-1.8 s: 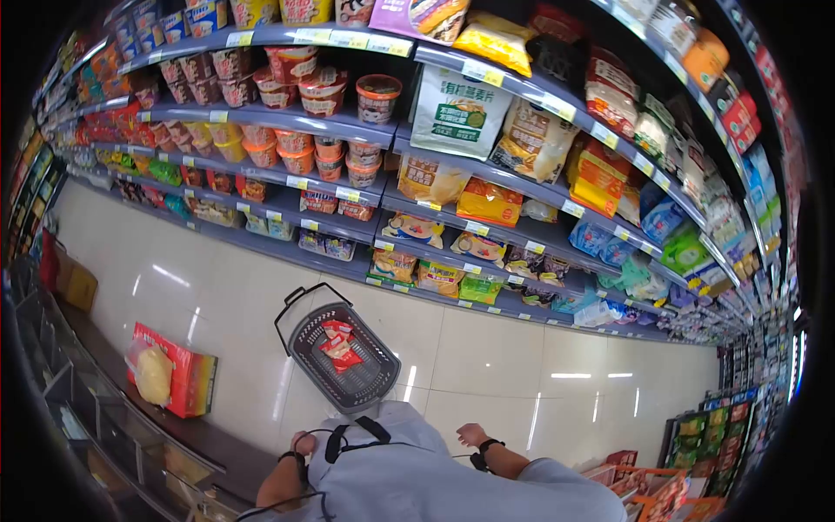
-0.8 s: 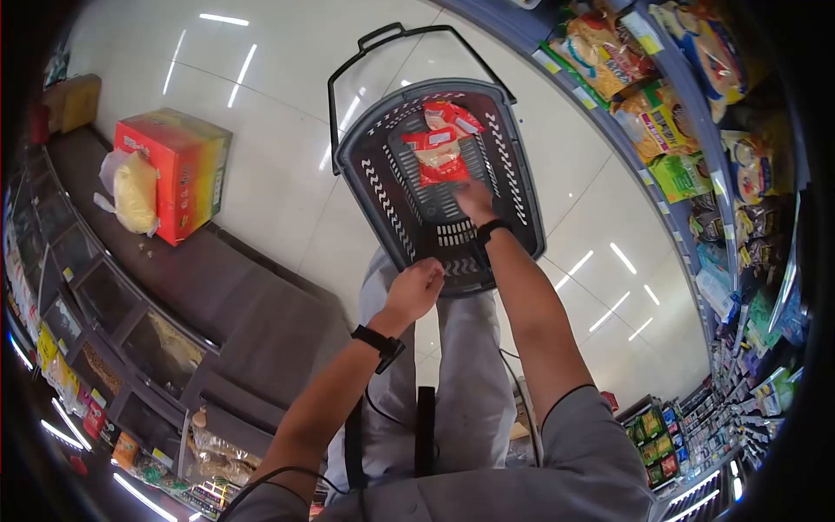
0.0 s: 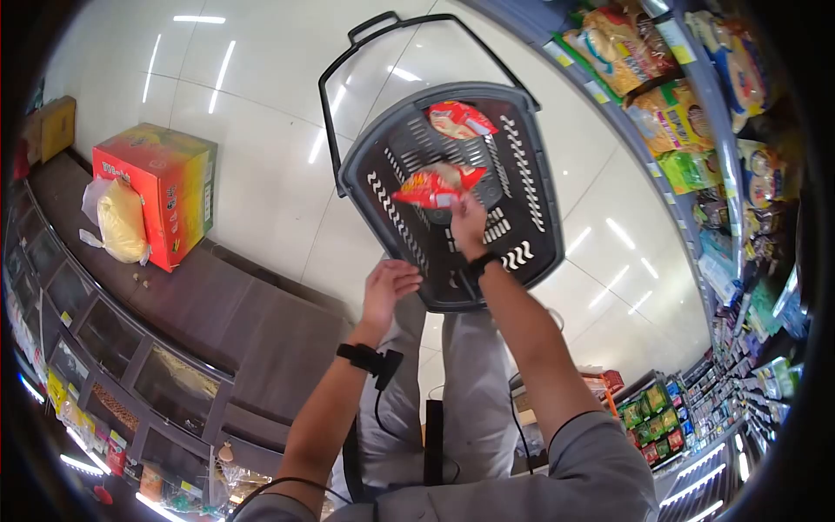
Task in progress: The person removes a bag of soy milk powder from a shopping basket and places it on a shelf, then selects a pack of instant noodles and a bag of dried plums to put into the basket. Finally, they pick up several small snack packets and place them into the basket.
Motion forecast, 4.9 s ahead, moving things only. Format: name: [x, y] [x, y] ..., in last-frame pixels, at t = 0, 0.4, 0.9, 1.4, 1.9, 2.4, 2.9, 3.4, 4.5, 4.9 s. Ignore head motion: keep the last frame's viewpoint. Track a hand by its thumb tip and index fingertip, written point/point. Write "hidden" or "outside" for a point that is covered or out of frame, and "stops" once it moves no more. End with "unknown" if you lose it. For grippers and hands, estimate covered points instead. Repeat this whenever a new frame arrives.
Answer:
red soy milk powder bag: [438, 185] [490, 309] outside hidden [664, 492] hidden hidden hidden hidden hidden
left hand: [393, 265]/[404, 265] [362, 280]/[381, 275] unknown
right hand: [454, 197]/[458, 205] [537, 356]/[545, 366] unknown

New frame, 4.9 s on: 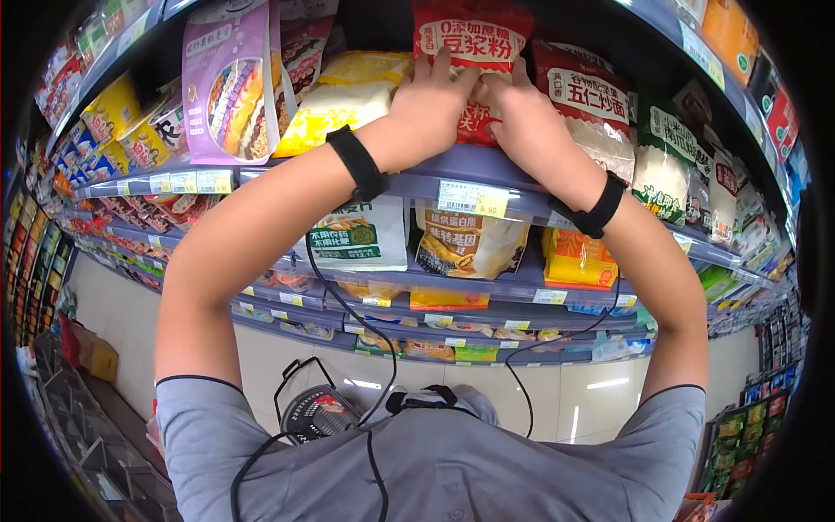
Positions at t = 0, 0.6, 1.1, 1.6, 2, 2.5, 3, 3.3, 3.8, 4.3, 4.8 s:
red soy milk powder bag: [330, 406] [330, 406] [330, 406] [330, 406] [330, 406] [328, 405] [314, 428] [287, 441] [267, 441] [385, 458] [422, 453]

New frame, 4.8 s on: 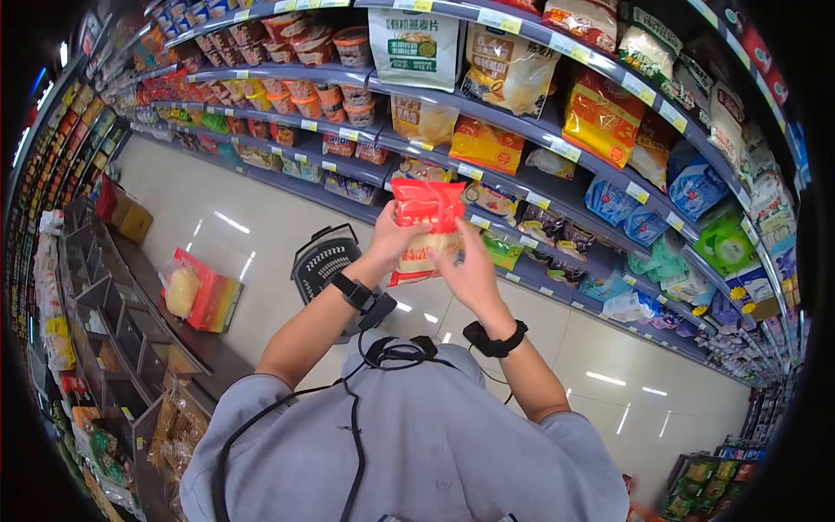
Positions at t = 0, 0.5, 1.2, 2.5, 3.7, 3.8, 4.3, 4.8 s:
red soy milk powder bag: [427, 231] [479, 236] [482, 111] outside outside outside outside hidden
left hand: [430, 226]/[416, 204] [476, 216]/[472, 202] [465, 92]/[467, 88] outside [338, 398]/[340, 401] [366, 416]/[367, 420] [272, 353]/[276, 354] [224, 386]/[229, 387]
right hand: [437, 249]/[467, 218] [486, 253]/[490, 232] [514, 126]/[523, 101] outside [509, 276]/[505, 271] [507, 277]/[508, 279] [439, 266]/[438, 269] [307, 298]/[310, 300]

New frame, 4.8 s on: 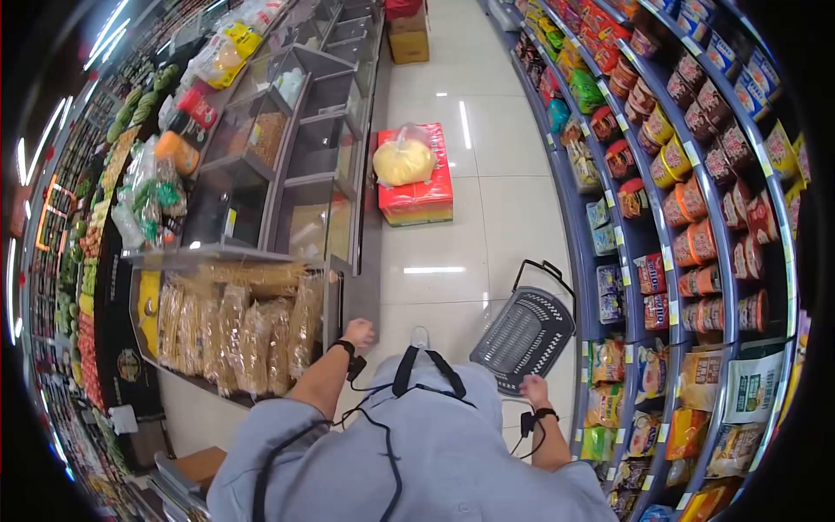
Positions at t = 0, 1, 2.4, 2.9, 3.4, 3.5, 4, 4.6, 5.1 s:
dark gray shopping basket: [522, 339] [529, 338] [538, 277] [545, 275] [564, 255] [561, 254] [551, 203] [551, 159] [541, 134]
left hand: [368, 328]/[369, 330] [396, 259]/[394, 261] [425, 178]/[426, 182] [410, 172]/[409, 180] [451, 103]/[449, 109] [454, 97]/[451, 102] [448, 64]/[446, 69] [449, 46]/[447, 51] [465, 22]/[464, 27]
right hand: [523, 378]/[521, 379] [511, 273]/[518, 280] [527, 230]/[519, 233] [534, 241]/[526, 248] [541, 202]/[535, 208] [539, 199]/[533, 205] [534, 165]/[528, 162] [523, 116]/[519, 125] [509, 97]/[510, 102]

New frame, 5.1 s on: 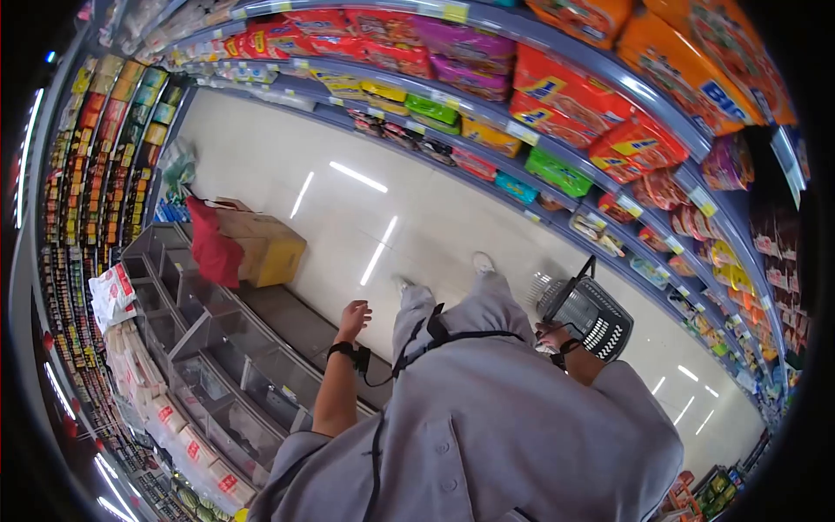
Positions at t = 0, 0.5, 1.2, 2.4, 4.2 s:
dark gray shopping basket: [587, 318] [546, 299] [475, 256] [417, 236] [436, 251]
left hand: [364, 303]/[366, 301] [307, 353]/[311, 353] [248, 297]/[252, 297] [242, 252]/[244, 254] [302, 237]/[302, 238]
right hand: [535, 335]/[538, 333] [476, 300]/[481, 309] [382, 257]/[385, 262] [305, 215]/[313, 218] [339, 237]/[340, 238]

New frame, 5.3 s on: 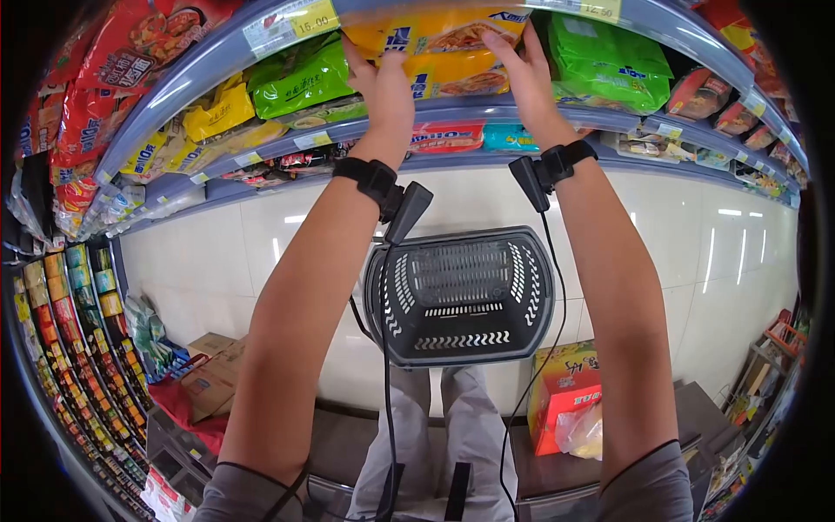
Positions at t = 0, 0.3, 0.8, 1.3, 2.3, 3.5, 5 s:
yellow-orange instant noodle multipack: [446, 50] [443, 49] [456, 65] [464, 80] [458, 83] [463, 105] [452, 292]
left hand: [399, 54]/[350, 37] [419, 60]/[363, 34] [418, 60]/[391, 24] [412, 62]/[390, 23] [436, 120]/[370, 74] [389, 76]/[392, 42] [390, 350]/[380, 295]
right hand: [489, 35]/[505, 10] [487, 30]/[500, 12] [506, 24]/[504, 16] [513, 20]/[502, 18] [527, 64]/[524, 59] [515, 29]/[527, 42] [503, 317]/[498, 307]

